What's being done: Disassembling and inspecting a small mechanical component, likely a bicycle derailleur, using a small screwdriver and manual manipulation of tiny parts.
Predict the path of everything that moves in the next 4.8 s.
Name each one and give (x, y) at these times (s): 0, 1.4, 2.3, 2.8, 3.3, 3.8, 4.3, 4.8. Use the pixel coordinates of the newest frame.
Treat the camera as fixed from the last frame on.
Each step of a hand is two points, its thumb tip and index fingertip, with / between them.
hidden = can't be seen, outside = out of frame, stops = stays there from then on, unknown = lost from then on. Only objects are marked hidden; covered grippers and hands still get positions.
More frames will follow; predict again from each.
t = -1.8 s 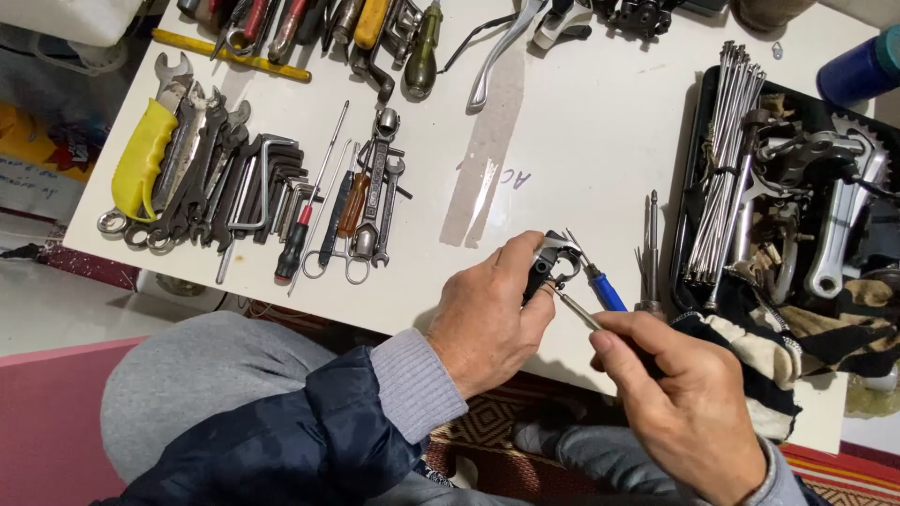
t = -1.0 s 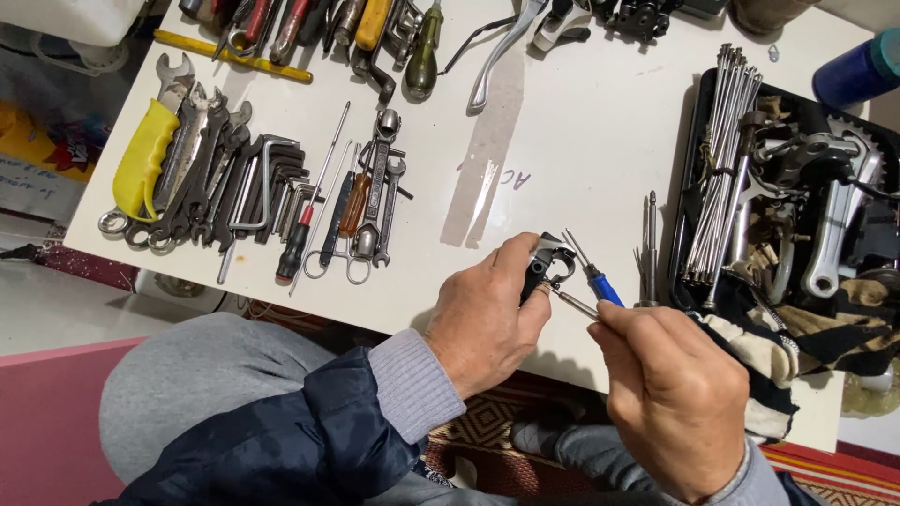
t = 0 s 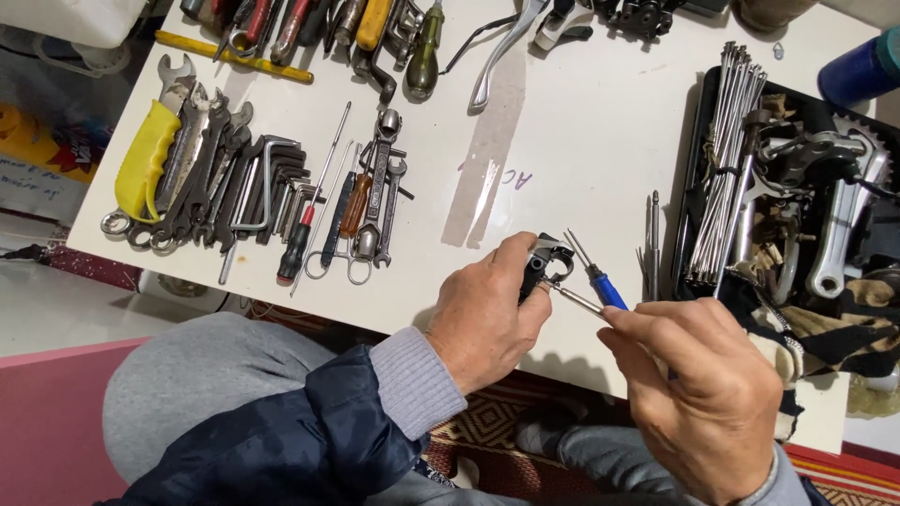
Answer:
clear-handled screwdriver: (598, 311) (598, 315) (616, 322) (594, 311) (619, 326) stops
right hand: (609, 345)/(610, 316) (618, 323)/(609, 313) (595, 333)/(604, 305) (608, 343)/(603, 313) (621, 347)/(622, 324) (615, 350)/(614, 323) (605, 343)/(609, 321) (604, 343)/(609, 317)

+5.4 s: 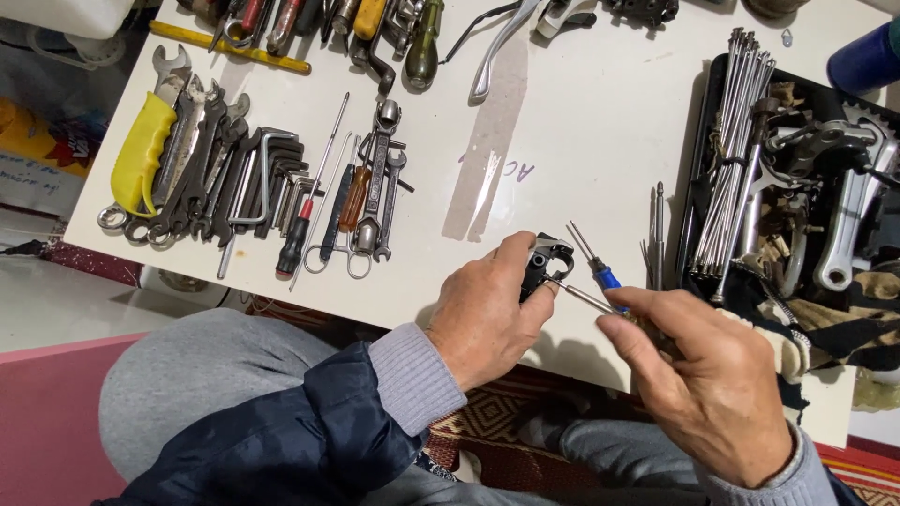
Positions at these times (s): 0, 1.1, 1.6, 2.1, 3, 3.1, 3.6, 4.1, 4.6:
clear-handled screwdriver: (617, 313) (614, 312) (636, 306) (636, 305) (636, 303) (635, 302) (634, 306) (634, 302) (643, 293)
right hand: (609, 325)/(614, 298) (626, 331)/(621, 303) (673, 297)/(671, 285) (662, 312)/(670, 286) (656, 330)/(672, 289) (653, 335)/(670, 291) (647, 338)/(662, 291) (653, 329)/(666, 289) (664, 309)/(676, 287)

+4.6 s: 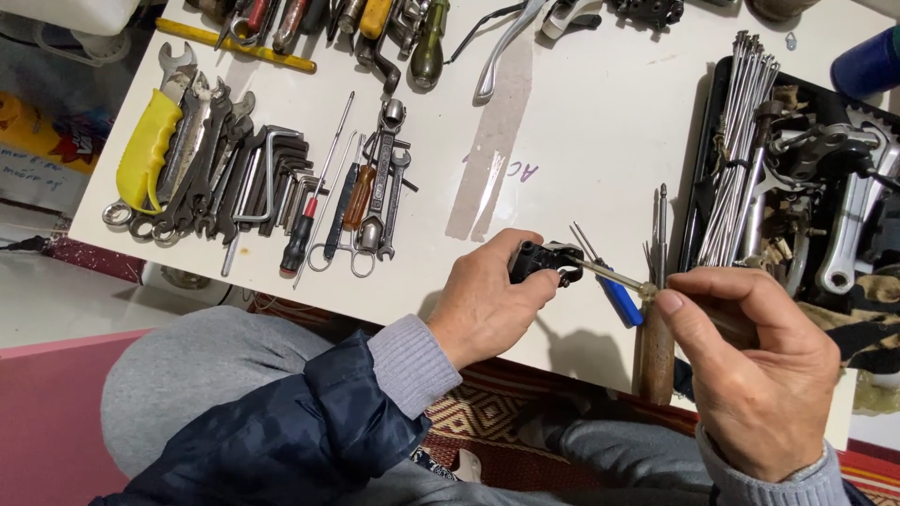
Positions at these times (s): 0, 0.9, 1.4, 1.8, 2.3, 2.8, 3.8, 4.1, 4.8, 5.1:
black bicycle gear shifter: (544, 263) (545, 264) (543, 264) (542, 264) (535, 265) (529, 275) (531, 280) stops
clear-handled screwdriver: (647, 291) (639, 298) (636, 292) (628, 301) (624, 301) (602, 309) (583, 312) (585, 314) (579, 315) (592, 323)
left hand: (544, 281)/(538, 244) (544, 281)/(540, 245) (540, 280)/(537, 243) (534, 279)/(535, 242) (528, 281)/(528, 243) (525, 284)/(521, 256) (524, 288)/(520, 261) stops
right hand: (667, 306)/(680, 285) (666, 301)/(659, 292) (646, 316)/(652, 293) (644, 317)/(631, 308) (628, 327)/(630, 289) (627, 319)/(600, 306) (600, 326)/(596, 309) (593, 332)/(587, 306) (594, 329)/(579, 323) (576, 337)/(584, 305)

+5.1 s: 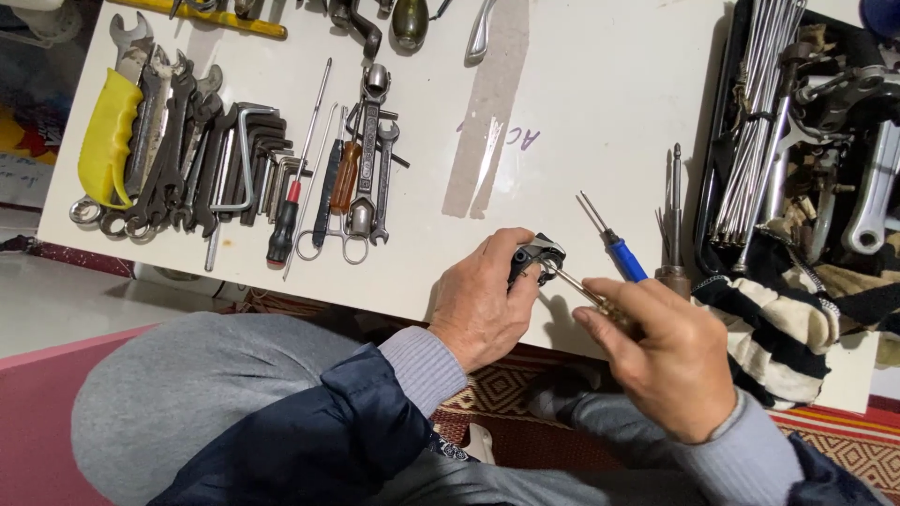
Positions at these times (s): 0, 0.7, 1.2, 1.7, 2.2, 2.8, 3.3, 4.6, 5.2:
clear-handled screwdriver: (600, 302) (589, 288) (590, 289) (584, 285) (602, 300) (582, 287) (587, 287) (592, 296) (605, 297)
right hand: (583, 317)/(591, 283) (609, 298)/(598, 291) (605, 309)/(601, 286) (603, 309)/(595, 285) (591, 315)/(597, 286) (595, 302)/(592, 291) (606, 297)/(598, 292) (585, 302)/(596, 296) (588, 296)/(593, 281)

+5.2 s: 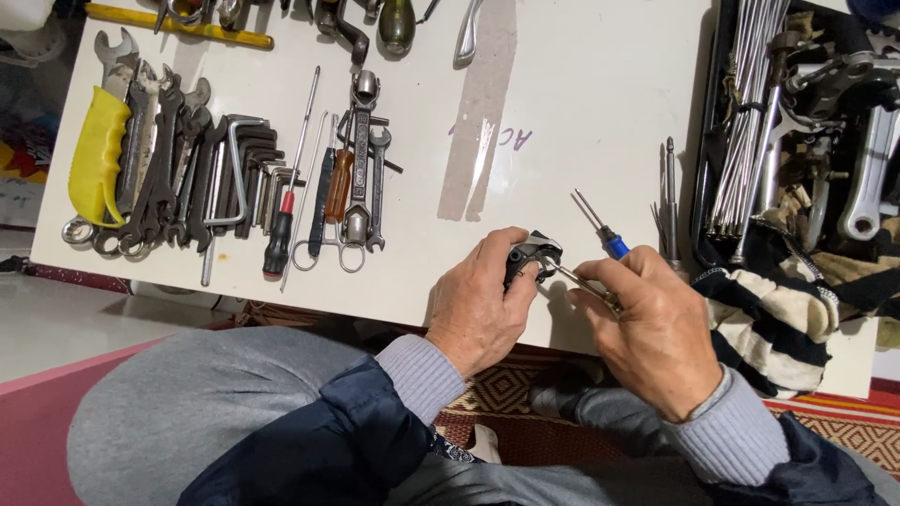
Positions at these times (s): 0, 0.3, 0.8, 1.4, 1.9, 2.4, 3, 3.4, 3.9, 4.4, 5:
clear-handled screwdriver: (596, 292) (600, 255) (574, 251) (584, 246) (583, 246) (582, 243) (603, 200) (559, 184) (578, 229) (573, 253) (577, 247)
tiny dark screw: hidden hidden hidden hidden hidden hidden (565, 207) (551, 199) (535, 191) stops
right hand: (580, 292)/(584, 277) (571, 272)/(591, 291) (547, 260)/(550, 264) (541, 266)/(551, 267) (544, 266)/(551, 267) (545, 268)/(552, 267) (566, 219)/(575, 217) (545, 203)/(546, 195) (545, 255)/(549, 254) (540, 271)/(541, 273) (535, 274)/(543, 280)

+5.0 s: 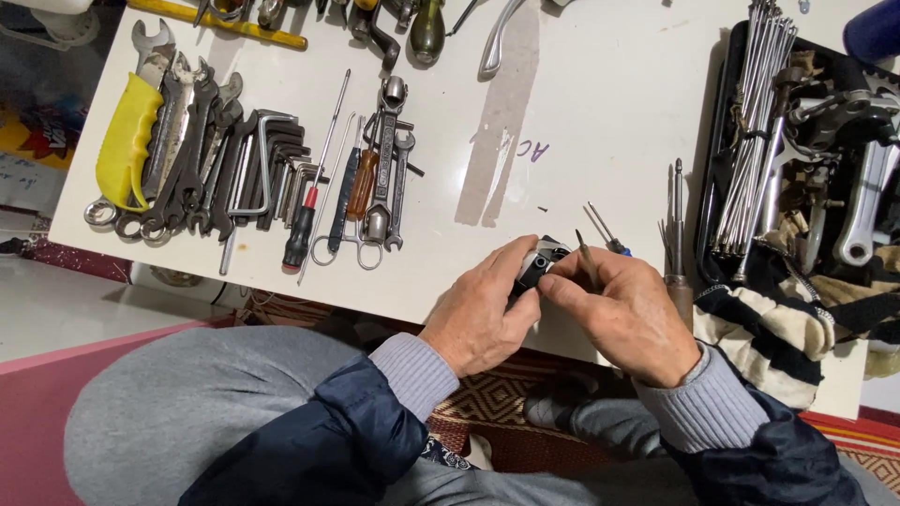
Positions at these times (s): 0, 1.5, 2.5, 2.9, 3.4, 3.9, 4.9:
clear-handled screwdriver: (589, 263) (612, 213) (601, 271) (639, 237) (637, 188) (641, 208) (641, 208)
left hand: (527, 291)/(531, 238) (538, 288)/(529, 242) (517, 277)/(546, 236) (519, 273)/(543, 235) (516, 239)/(531, 235) (517, 233)/(542, 232) (522, 232)/(550, 228)
right hand: (547, 287)/(554, 294) (580, 230)/(584, 228) (563, 294)/(567, 252) (632, 263)/(621, 228) (632, 207)/(633, 178) (702, 230)/(706, 202) (633, 280)/(647, 255)

